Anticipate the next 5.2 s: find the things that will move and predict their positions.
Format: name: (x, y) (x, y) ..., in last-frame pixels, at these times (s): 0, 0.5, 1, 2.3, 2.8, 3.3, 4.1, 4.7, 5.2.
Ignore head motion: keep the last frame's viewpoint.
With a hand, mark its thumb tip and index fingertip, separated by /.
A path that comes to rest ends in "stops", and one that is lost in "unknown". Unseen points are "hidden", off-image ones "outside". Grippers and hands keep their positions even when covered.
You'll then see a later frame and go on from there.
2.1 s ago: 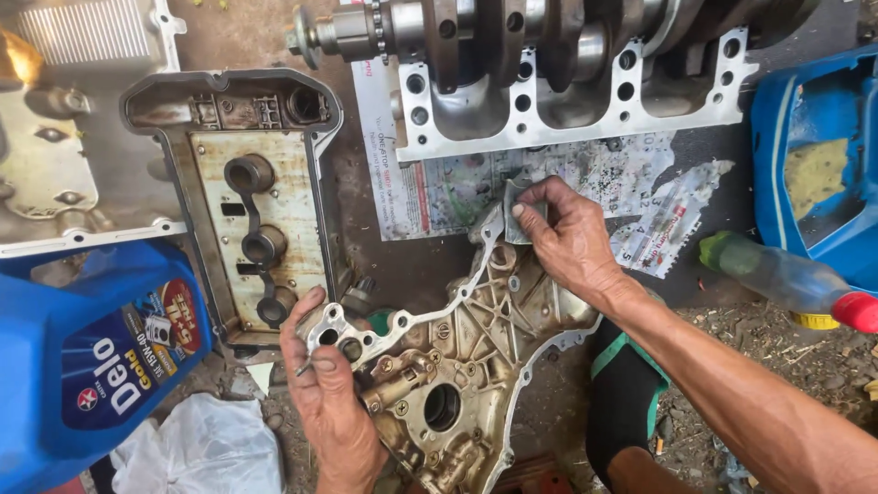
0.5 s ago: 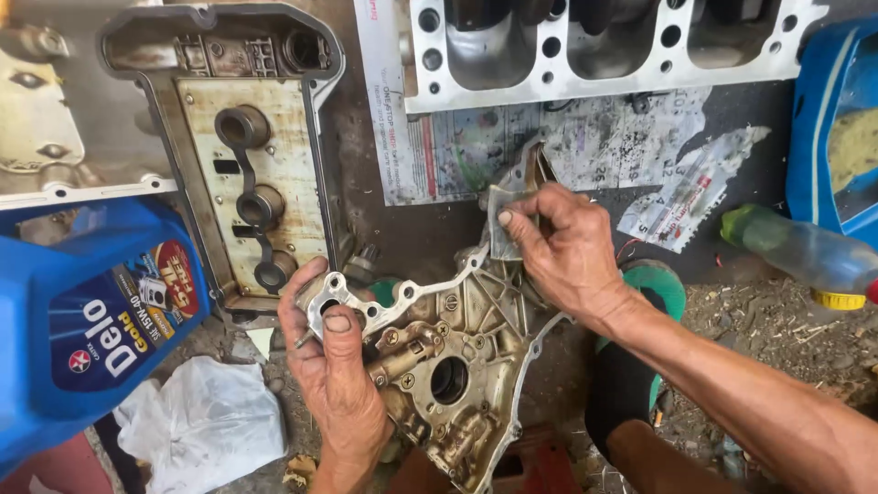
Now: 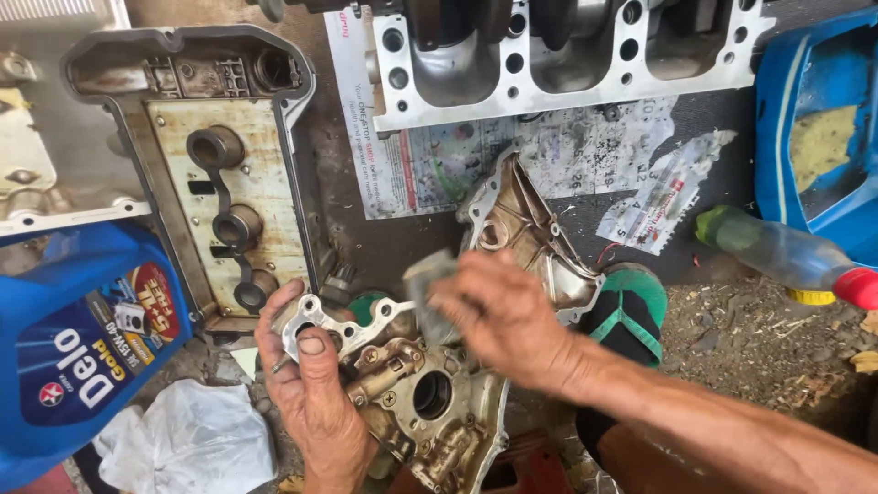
aluminium engine timing cover: (460, 350) (449, 347) (438, 361) (451, 332) (444, 338) (464, 337) (467, 336) (466, 339) (458, 340)
folded grey sandpaper piece: (434, 295) (442, 283) (387, 307) (493, 213) (476, 209) (501, 199) (497, 172) (491, 173) (467, 239)
left hand: (313, 334)/(294, 286) (261, 358)/(300, 286) (263, 346)/(302, 282) (329, 331)/(297, 289) (322, 333)/(297, 290) (335, 339)/(301, 298) stops
right hand: (434, 303)/(433, 311) (440, 297)/(443, 292) (390, 320)/(393, 321) (497, 224)/(497, 207) (454, 338)/(461, 218) (447, 357)/(481, 211) (465, 312)/(484, 179) (451, 309)/(488, 183) (433, 400)/(458, 248)

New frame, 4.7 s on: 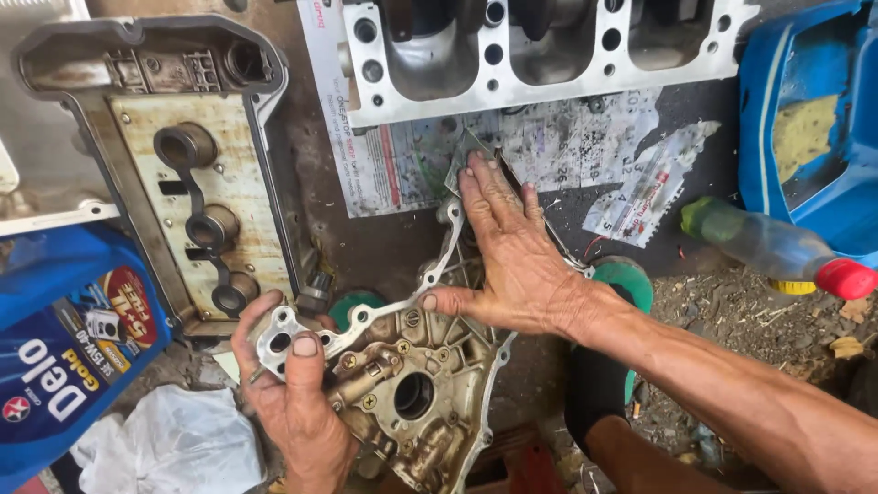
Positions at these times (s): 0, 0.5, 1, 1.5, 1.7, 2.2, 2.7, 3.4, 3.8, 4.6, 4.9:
aluminium engine timing cover: (446, 333) (438, 335) (444, 333) (444, 329) (443, 332) (440, 323) (434, 332) (429, 340) (411, 331) (377, 374) (380, 380)
folded grey sandpaper piece: (468, 162) (444, 231) (476, 145) (466, 163) (463, 159) (459, 191) (428, 247) (409, 305) (484, 259) (371, 329) (349, 339)
left hand: (309, 343)/(273, 298) (305, 343)/(270, 298) (310, 343)/(270, 299) (307, 342)/(269, 298) (309, 342)/(269, 297) (306, 336)/(276, 290) (301, 342)/(267, 297) (304, 334)/(271, 289) (300, 339)/(267, 296) (214, 382)/(259, 304) (221, 374)/(256, 296)
right hand: (430, 303)/(466, 173) (411, 397)/(436, 240) (431, 265)/(473, 153) (430, 284)/(460, 160) (427, 295)/(453, 154) (423, 327)/(454, 186) (401, 442)/(421, 257) (411, 433)/(406, 295) (480, 277)/(469, 257) (405, 367)/(349, 340) (391, 374)/(331, 352)

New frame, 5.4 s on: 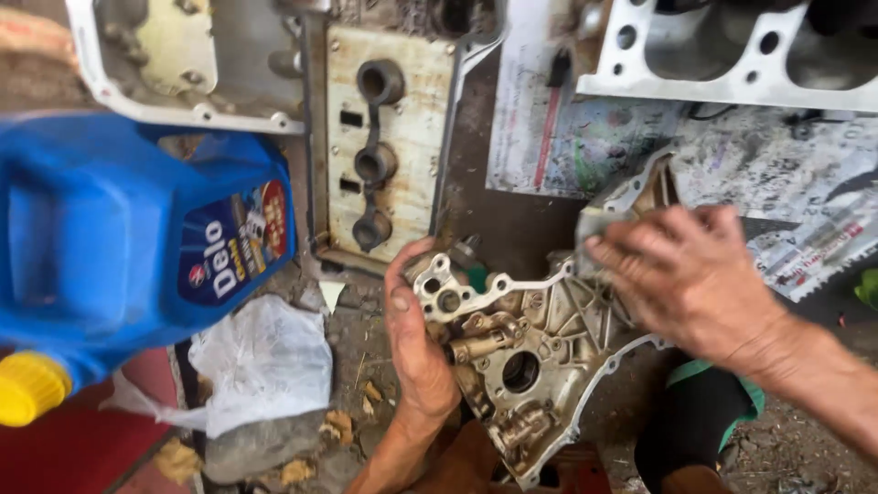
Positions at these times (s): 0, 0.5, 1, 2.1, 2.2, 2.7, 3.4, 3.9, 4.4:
aluminium engine timing cover: (560, 322) (568, 325) (577, 307) outside outside hidden hidden hidden hidden
folded grey sandpaper piece: (598, 242) (562, 281) (734, 181) hidden hidden hidden hidden hidden hidden
left hand: (400, 296)/(429, 240) (473, 298)/(427, 240) (482, 314)/(460, 259) outside outside unknown
right hand: (614, 276)/(586, 235) (568, 329)/(545, 285) (750, 185)/(744, 197) unknown

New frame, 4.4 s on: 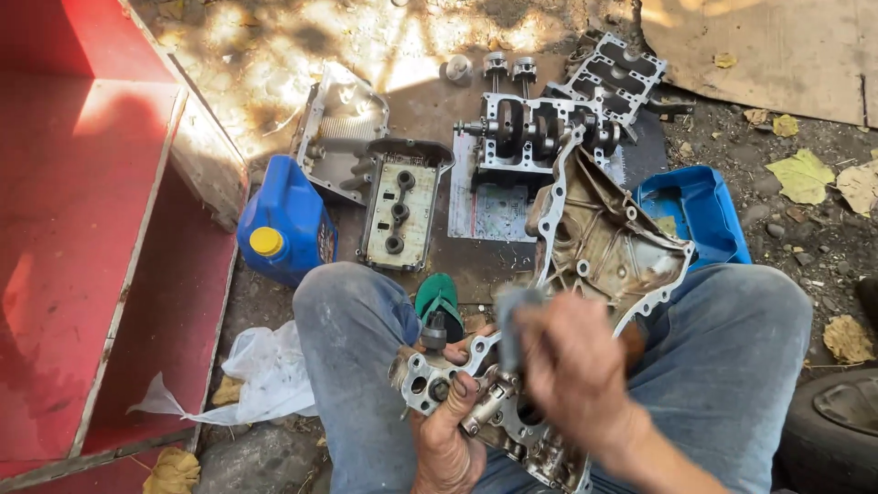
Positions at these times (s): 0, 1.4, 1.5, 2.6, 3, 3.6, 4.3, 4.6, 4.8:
aluminium engine timing cover: (569, 295) (549, 332) (548, 330) (535, 327) (533, 340) (518, 276) (578, 157) (516, 194) (515, 205)
folded grey sandpaper piece: (519, 322) (548, 213) (545, 207) (529, 199) (511, 259) (612, 281) hidden hidden hidden
left hand: (473, 382)/(460, 360) (418, 395)/(436, 357) (419, 394)/(429, 357) (404, 396)/(419, 368) (404, 399)/(439, 360) (400, 360)/(404, 337) (465, 175)/(447, 107) (511, 193)/(499, 183) (521, 200)/(504, 200)
right hand: (519, 318)/(518, 325) (551, 207)/(554, 220) (548, 198)/(553, 215) (529, 196)/(533, 212) (508, 260)/(512, 264) (651, 262)/(614, 270) (648, 132)/(640, 120) (515, 152)/(508, 173) (509, 170)/(513, 188)

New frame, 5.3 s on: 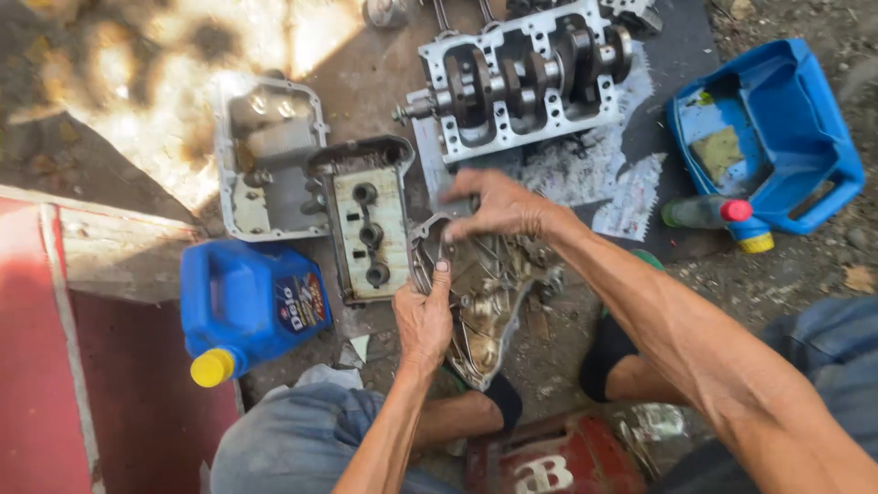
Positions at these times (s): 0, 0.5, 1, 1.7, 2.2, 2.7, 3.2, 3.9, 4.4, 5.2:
aluminium engine timing cover: (483, 285) (481, 261) (464, 269) (466, 257) (471, 264) (472, 264) (467, 258) (468, 260) (466, 262) (460, 262)
folded grey sandpaper piece: hidden (543, 291) (495, 325) (496, 324) (511, 317) (514, 327) (511, 323) (507, 317) (538, 258) (522, 276)
left hand: (441, 264)/(446, 300) (422, 255)/(428, 272) (440, 283)/(400, 289) (440, 259)/(435, 271) (446, 259)/(439, 267) (446, 258)/(438, 267) (447, 251)/(428, 259) (448, 264)/(402, 273) stops
right hand: (444, 240)/(440, 206) (545, 291)/(554, 281) (489, 318)/(494, 312) (492, 326)/(495, 333) (503, 323)/(505, 332) (505, 335)/(505, 340) (501, 330)/(501, 337) (500, 322)/(500, 334) (531, 259)/(532, 266) (513, 284)/(514, 286)

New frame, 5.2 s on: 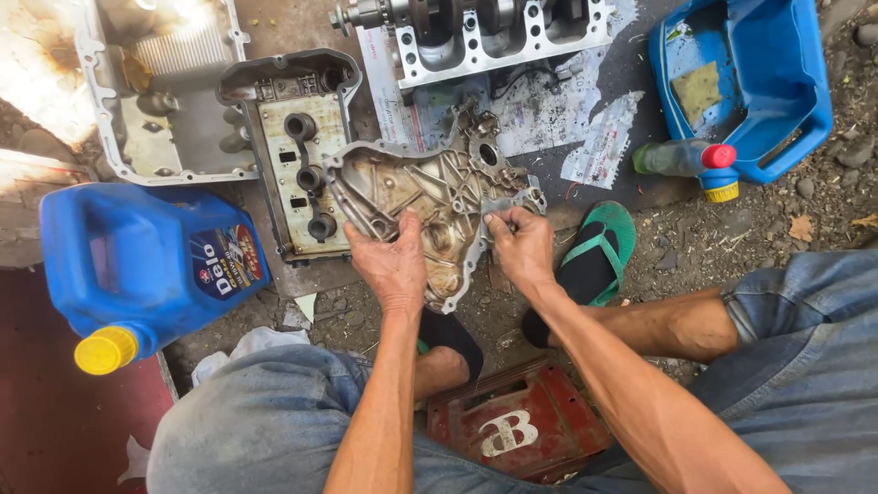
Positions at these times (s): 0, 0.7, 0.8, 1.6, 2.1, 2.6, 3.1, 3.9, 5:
folded grey sandpaper piece: (498, 213) (509, 202) (493, 213) (478, 263) (485, 249) (481, 256) (488, 242) (469, 294) (467, 275)
left hand: (418, 201)/(363, 207) (408, 213)/(377, 215) stops
right hand: (488, 222)/(488, 224) (502, 198)/(501, 201) (487, 214)/(487, 220) (470, 267)/(471, 274) (478, 251)/(480, 262) (474, 264)/(482, 280) (477, 250)/(480, 262) (459, 299)/(461, 304) (460, 283)/(462, 290)

